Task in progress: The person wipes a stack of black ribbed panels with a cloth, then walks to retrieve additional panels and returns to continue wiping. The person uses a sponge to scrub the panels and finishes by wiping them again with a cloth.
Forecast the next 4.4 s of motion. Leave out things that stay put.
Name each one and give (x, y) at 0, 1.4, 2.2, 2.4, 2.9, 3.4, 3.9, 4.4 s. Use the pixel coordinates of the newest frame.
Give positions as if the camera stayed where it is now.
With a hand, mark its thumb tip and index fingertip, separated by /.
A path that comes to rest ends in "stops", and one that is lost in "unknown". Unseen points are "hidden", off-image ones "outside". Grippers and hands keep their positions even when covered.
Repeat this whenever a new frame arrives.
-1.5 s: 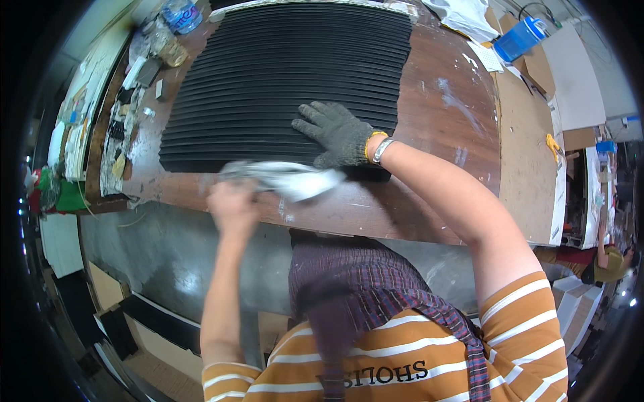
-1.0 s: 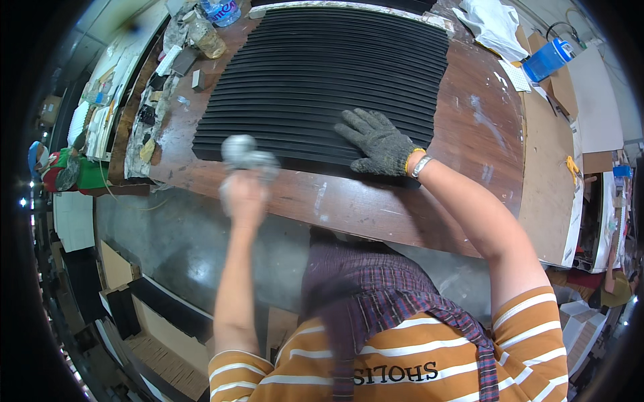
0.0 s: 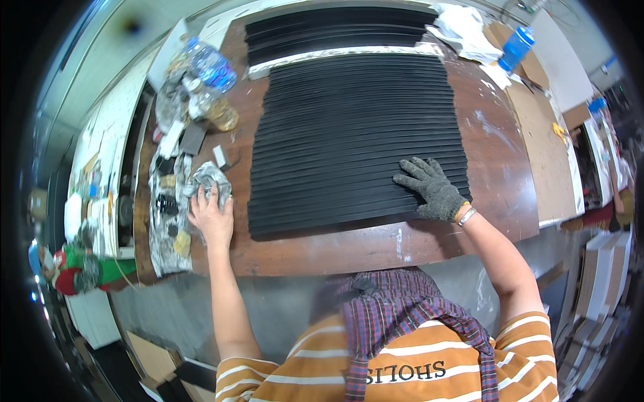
stained white cloth: (207, 182) (209, 195) stops
stack of black ribbed panels: (354, 139) (368, 149) (359, 143) (357, 145) (357, 146) stops
left hand: (225, 199)/(216, 185) (296, 91)/(283, 82) (245, 88)/(248, 96) (249, 87)/(253, 93) (254, 136)/(252, 144) (254, 121)/(248, 123) (252, 165)/(246, 161) (251, 128)/(245, 129)
right hand: (418, 209)/(397, 177) (426, 78)/(433, 69) (452, 74)/(445, 72) (442, 74)/(441, 70) (449, 103)/(451, 107) (445, 92)/(450, 87) (458, 139)/(460, 145) (455, 109)/(460, 104)

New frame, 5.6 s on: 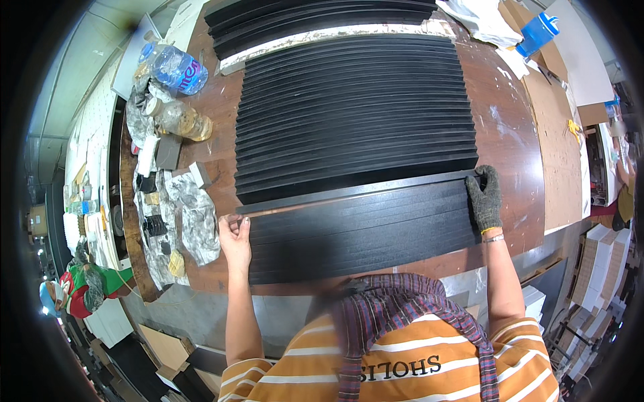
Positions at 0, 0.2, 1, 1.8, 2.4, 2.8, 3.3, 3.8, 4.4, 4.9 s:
yellow sponge with blackened face: (176, 263) (176, 263) (176, 263) (176, 263) (178, 260) (180, 253) (178, 267) (180, 216) (170, 243) (159, 227)
left hand: (247, 222)/(238, 216) (245, 211)/(228, 202) (307, 281)/(294, 239) (235, 223)/(240, 207) (190, 263)/(174, 258) (178, 260)/(180, 251) (201, 252)/(208, 251) (166, 233)/(167, 231) (148, 228)/(147, 227) (146, 242)/(147, 241)
right hand: (468, 183)/(478, 170) (470, 176)/(482, 161) (417, 259)/(432, 215) (477, 185)/(480, 170) (476, 178)/(476, 163) (238, 270)/(229, 264) (192, 267)/(189, 250) (187, 211)/(189, 195) (179, 232)/(177, 232) (169, 217)/(166, 216)

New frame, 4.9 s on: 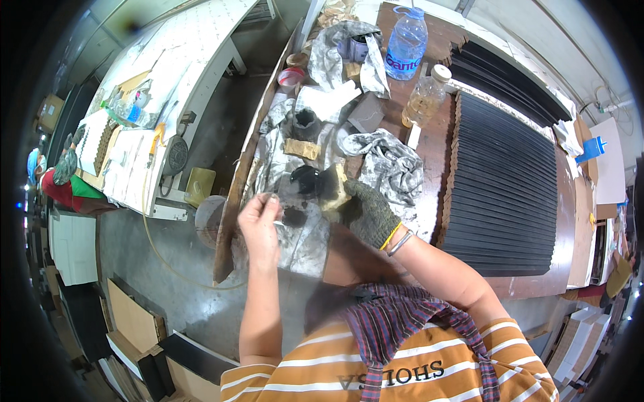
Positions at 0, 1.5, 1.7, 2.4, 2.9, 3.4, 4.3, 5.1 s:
yellow sponge with blackened face: (333, 187) (346, 182) (346, 185) (340, 193) (344, 184) (341, 194) (345, 200) (482, 253)
small flat metal scraper: (286, 190) (329, 199) (319, 193) (312, 185) (322, 200) (315, 184) (313, 183) hidden
left hand: (277, 197)/(279, 197) (321, 220)/(318, 219) (311, 216)/(308, 214) (313, 199)/(310, 204) (321, 209)/(317, 213) (307, 201)/(305, 205) (303, 197)/(302, 201) (390, 179)/(381, 147)
right hand: (347, 183)/(330, 179) (361, 179)/(348, 174) (365, 179)/(349, 176) (351, 197)/(342, 179) (360, 187)/(346, 181) (360, 189)/(343, 183) (364, 193)/(349, 191) (482, 264)/(476, 245)

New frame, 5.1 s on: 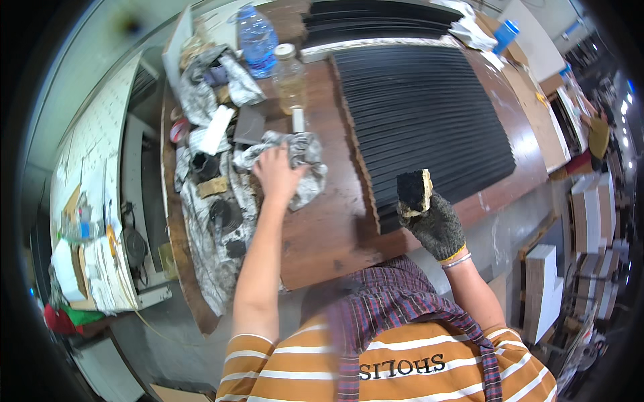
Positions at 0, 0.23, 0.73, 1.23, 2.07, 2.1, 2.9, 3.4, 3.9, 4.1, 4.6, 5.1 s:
stained white cloth: (298, 166) (291, 174) (293, 214) (287, 221) (286, 218) (286, 218) (288, 218) (323, 212) stops
yellow sponge with blackened face: (415, 191) (444, 187) (439, 176) (378, 203) (381, 200) (377, 202) (401, 203) (435, 182) (522, 148) (456, 161) (521, 138) (513, 126)
left hand: (304, 168)/(281, 145) (281, 166)/(275, 152) (295, 206)/(292, 187) (334, 230)/(320, 211) (330, 230)/(319, 212) (330, 230)/(319, 212) (329, 230)/(322, 215) (365, 232)/(354, 217) (352, 241)/(344, 225) (345, 243)/(338, 228) (341, 246)/(333, 231) (341, 248)/(332, 234)
right hand: (425, 200)/(411, 185) (457, 192)/(442, 181) (444, 178)/(440, 165) (381, 220)/(384, 204) (384, 217)/(387, 200) (386, 212)/(390, 196) (400, 219)/(405, 203) (433, 196)/(440, 182) (513, 148)/(520, 145) (462, 173)/(467, 161) (509, 139)/(515, 136) (504, 128)/(509, 123)

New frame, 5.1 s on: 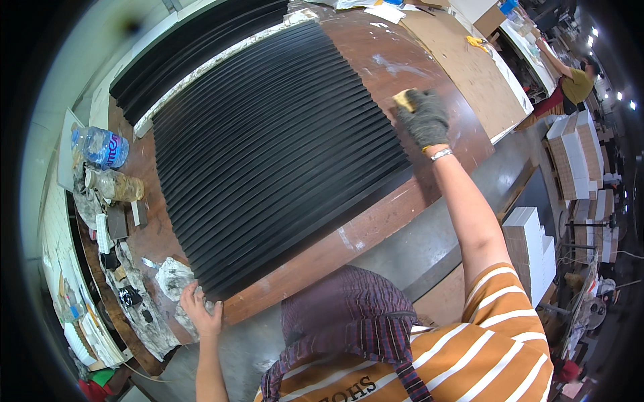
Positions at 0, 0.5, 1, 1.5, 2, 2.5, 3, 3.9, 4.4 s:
yellow sponge with blackened face: (404, 100) (404, 85) (325, 127) (192, 231) (187, 181) (183, 234) (187, 163) (187, 139) (280, 82)
left hand: (218, 303)/(203, 295) (218, 305)/(204, 296) (220, 304)/(205, 294) (227, 301)/(211, 291) (234, 296)/(218, 287) stops
right hand: (389, 109)/(399, 97) (388, 93)/(400, 81) (323, 133)/(334, 122) (202, 244)/(205, 240) (195, 198)/(187, 186) (193, 228)/(181, 218) (189, 180)/(182, 160) (187, 152)/(189, 133) (267, 89)/(281, 78)

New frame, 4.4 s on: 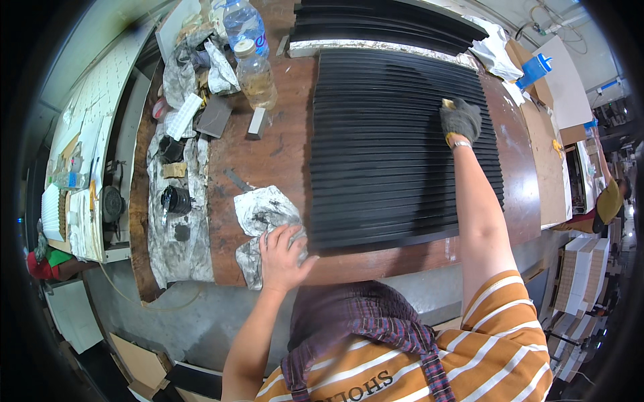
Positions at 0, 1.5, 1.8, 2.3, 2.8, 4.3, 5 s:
yellow sponge with blackened face: (448, 106) (419, 156) (399, 160) (461, 136) (469, 121) (451, 104) (490, 129)
left hand: (313, 259)/(303, 243) (304, 256)/(296, 239) (298, 256)/(292, 240) (287, 260)/(281, 242) (283, 263)/(277, 244) (285, 266)/(277, 246) (280, 267)/(274, 249)
right hand: (437, 103)/(448, 102) (416, 165)/(429, 157) (410, 168)/(420, 157) (460, 145)/(466, 139) (468, 128)/(473, 124) (451, 111)/(454, 106) (494, 133)/(498, 128)

